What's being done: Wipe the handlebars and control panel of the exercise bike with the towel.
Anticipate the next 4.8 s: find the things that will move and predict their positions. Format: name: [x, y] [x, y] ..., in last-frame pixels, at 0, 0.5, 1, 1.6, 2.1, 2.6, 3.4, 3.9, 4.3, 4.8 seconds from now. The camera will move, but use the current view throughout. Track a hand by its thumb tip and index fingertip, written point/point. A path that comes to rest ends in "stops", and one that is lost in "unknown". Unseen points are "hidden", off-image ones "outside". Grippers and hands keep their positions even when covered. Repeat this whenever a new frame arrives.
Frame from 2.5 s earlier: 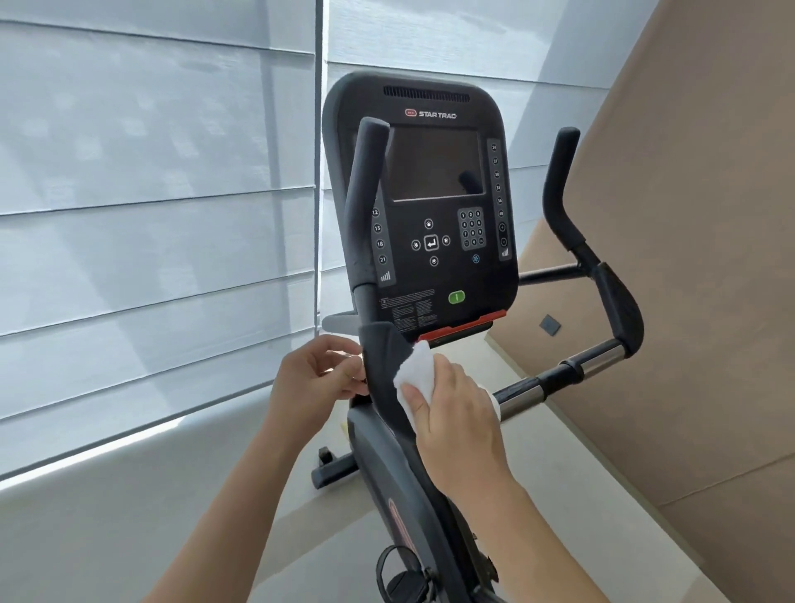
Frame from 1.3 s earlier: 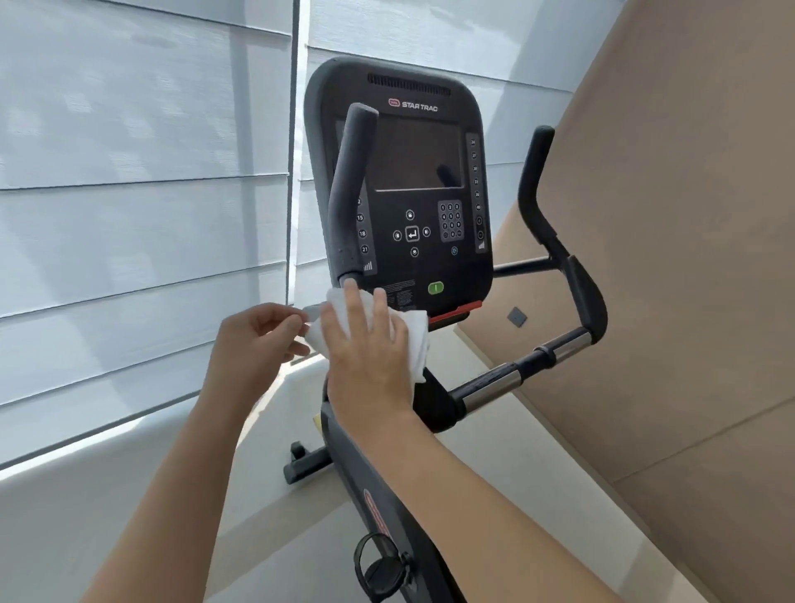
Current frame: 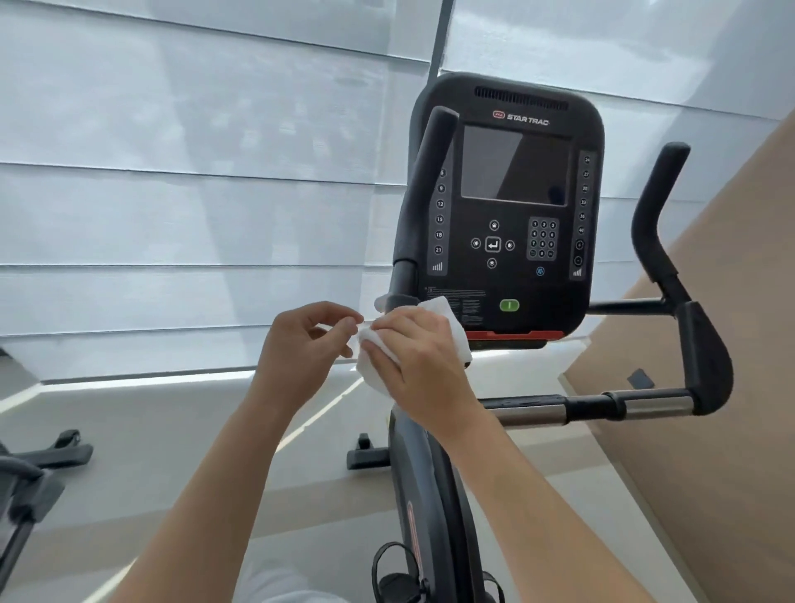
white towel: [412, 338] [420, 223] [422, 110] [426, 104] [426, 163] [382, 261] [408, 226] [396, 260] [411, 247] [445, 80]
left hand: [350, 324]/[362, 324] [386, 269]/[387, 276] [411, 275]/[381, 294] [417, 272]/[379, 285] [384, 280]/[367, 295] [348, 278]/[343, 286] [355, 279]/[353, 287] [360, 272]/[354, 282] [369, 262]/[366, 272] [358, 267]/[358, 271]
right hand: [374, 338]/[371, 336] [421, 196]/[416, 193] [407, 114]/[416, 125] [418, 106]/[427, 127] [376, 199]/[391, 206] [354, 271]/[361, 284] [390, 226]/[417, 229] [375, 264]/[431, 221] [395, 248]/[433, 213] [417, 95]/[452, 42]

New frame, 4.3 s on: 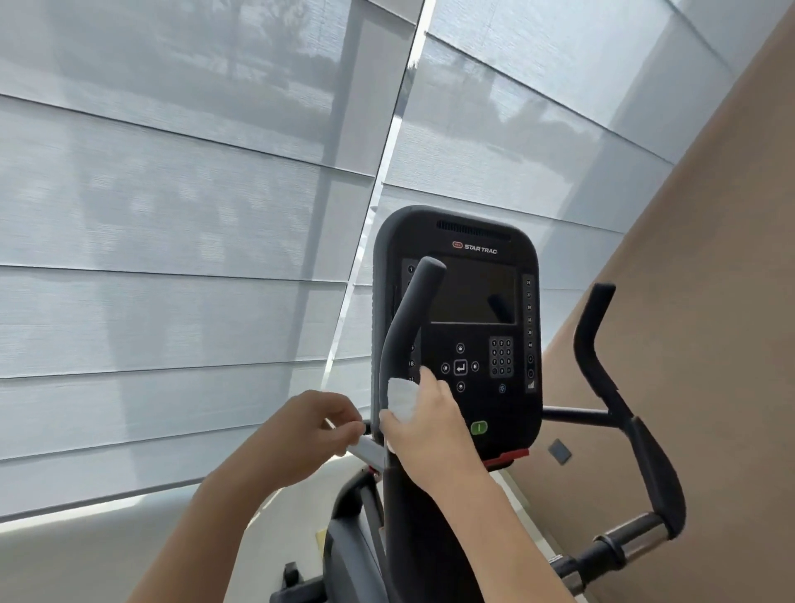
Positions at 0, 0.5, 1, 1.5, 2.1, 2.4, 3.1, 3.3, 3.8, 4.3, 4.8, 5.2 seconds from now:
white towel: [402, 398] [442, 240] [429, 287] [403, 406] [520, 558] [500, 580] [495, 575] [483, 568] [479, 581] [425, 477] [438, 526] [428, 513]
left hand: [361, 425]/[360, 440] [355, 441]/[360, 452] [345, 435]/[354, 445] [401, 421]/[407, 436] [484, 488]/[489, 502] [499, 511]/[493, 519] [486, 472]/[478, 503] [487, 482]/[479, 510] [459, 484]/[448, 507] [380, 412]/[382, 435] [365, 431]/[363, 455] [393, 438]/[392, 467]
right hand: [386, 402]/[421, 357] [414, 252]/[447, 207] [398, 296]/[423, 285] [371, 425]/[403, 421] [474, 577]/[507, 520] [467, 571]/[474, 569] [450, 555]/[456, 566] [457, 550]/[463, 568] [452, 571]/[456, 531] [382, 430]/[405, 436] [431, 510]/[434, 485] [401, 496]/[422, 456]

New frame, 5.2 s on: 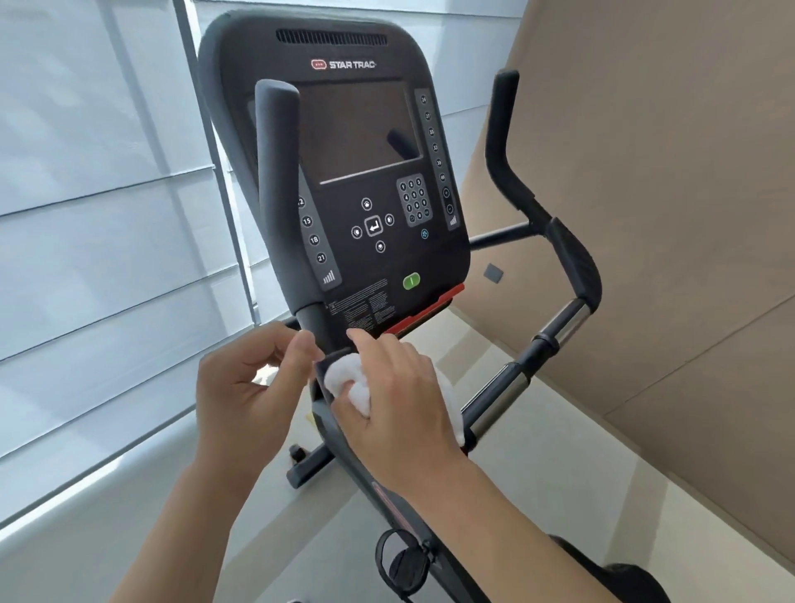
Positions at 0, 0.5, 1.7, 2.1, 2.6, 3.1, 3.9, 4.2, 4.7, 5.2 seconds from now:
white towel: [373, 388] [310, 376] [291, 317] [285, 308] [283, 353] [230, 160] [295, 349] [325, 366] [355, 413] [390, 455]
left hand: [304, 335]/[314, 365] [236, 374]/[258, 401] [301, 364]/[303, 333] [313, 360]/[301, 328] [309, 354]/[310, 347] [319, 355]/[312, 331] [313, 366]/[309, 323] [305, 367]/[310, 332] [316, 368]/[312, 340] [323, 363]/[331, 344]
right hand: [338, 386]/[351, 337] [285, 420]/[273, 356] [285, 385]/[300, 371] [275, 335]/[283, 299] [269, 354]/[306, 318] [216, 158]/[266, 142] [283, 382]/[294, 372] [315, 427]/[326, 406] [353, 485]/[358, 469] [402, 535]/[405, 503]

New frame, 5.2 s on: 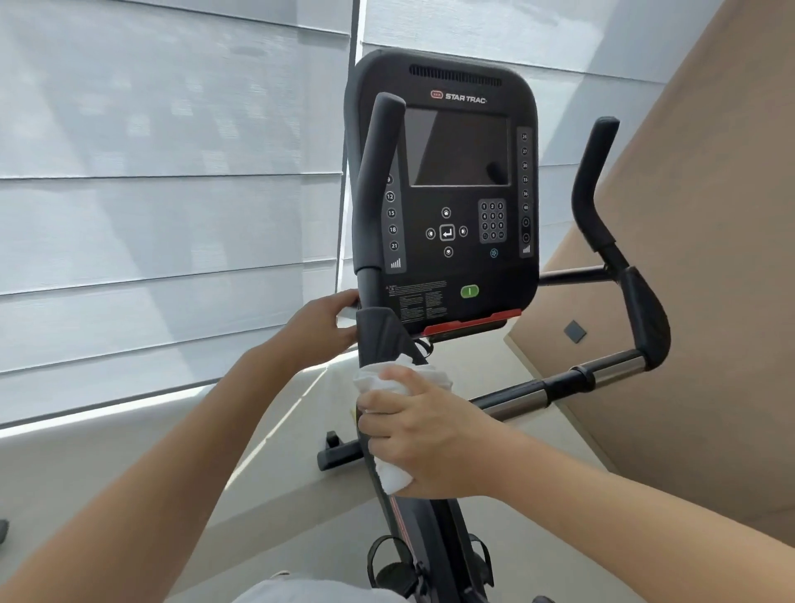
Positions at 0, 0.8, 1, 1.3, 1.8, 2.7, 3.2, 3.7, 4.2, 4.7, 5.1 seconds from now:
white towel: [394, 404] [430, 400] [446, 409] [458, 417] [549, 382] [541, 384] [545, 378] [612, 350] [572, 361] [556, 404] [605, 347]
left hand: [367, 320]/[377, 307] [430, 340]/[436, 349] [457, 349]/[459, 362] [455, 331]/[433, 362] [449, 338]/[428, 365] [447, 342]/[422, 369] [467, 356]/[438, 386] [483, 375]/[451, 403] [478, 372]/[458, 401] [491, 368]/[476, 386] [487, 365]/[473, 387]
right hand: [381, 467]/[394, 450] [408, 419]/[423, 354] [430, 430]/[431, 367] [451, 434]/[449, 379] [547, 380]/[537, 370] [533, 371]/[531, 376] [527, 367]/[527, 380] [610, 336]/[617, 360] [557, 349]/[560, 376] [560, 403]/[546, 367] [648, 311]/[634, 331]

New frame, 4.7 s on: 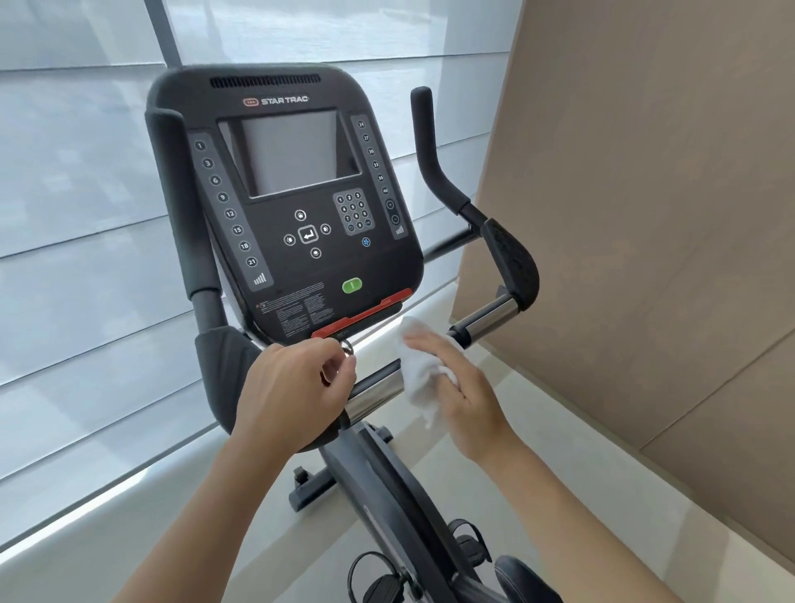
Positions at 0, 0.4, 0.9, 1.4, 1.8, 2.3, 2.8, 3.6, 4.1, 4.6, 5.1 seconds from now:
white towel: [424, 369] [435, 299] [366, 348] [357, 409] [342, 413] [342, 416] [445, 383] [495, 343] [465, 332] [411, 364] [339, 417]
left hand: [349, 354]/[340, 376] [343, 353]/[335, 379] [339, 357]/[343, 343] [317, 381]/[355, 377] [302, 366]/[337, 359] [308, 360]/[333, 359] [326, 365]/[334, 376] [406, 378]/[369, 384] [407, 377]/[364, 387] [383, 338]/[377, 362] [281, 372]/[296, 378]
right hand: [429, 367]/[405, 337] [462, 254]/[452, 277] [377, 311]/[364, 309] [382, 475]/[370, 418] [360, 417]/[353, 410] [353, 405]/[353, 408] [427, 382]/[423, 367] [482, 347]/[479, 335] [476, 344]/[476, 330] [414, 377]/[413, 356] [338, 415]/[343, 405]

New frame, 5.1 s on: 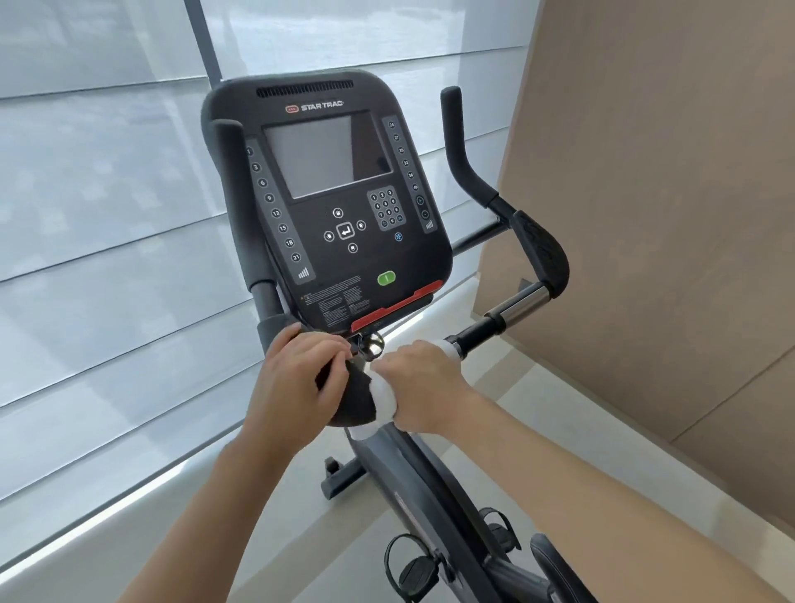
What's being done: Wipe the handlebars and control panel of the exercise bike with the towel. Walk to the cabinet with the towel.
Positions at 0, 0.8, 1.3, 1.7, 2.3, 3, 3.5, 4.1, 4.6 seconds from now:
white towel: [385, 397] [389, 394] [401, 379] [417, 427] outside hidden outside outside outside
left hand: [337, 353]/[349, 360] [331, 380]/[345, 362] [331, 408]/[343, 372] [391, 503]/[390, 427] outside unknown
right hand: [384, 395]/[389, 386] [385, 409]/[388, 394] [387, 395]/[385, 375] [448, 460]/[445, 494] outside unknown

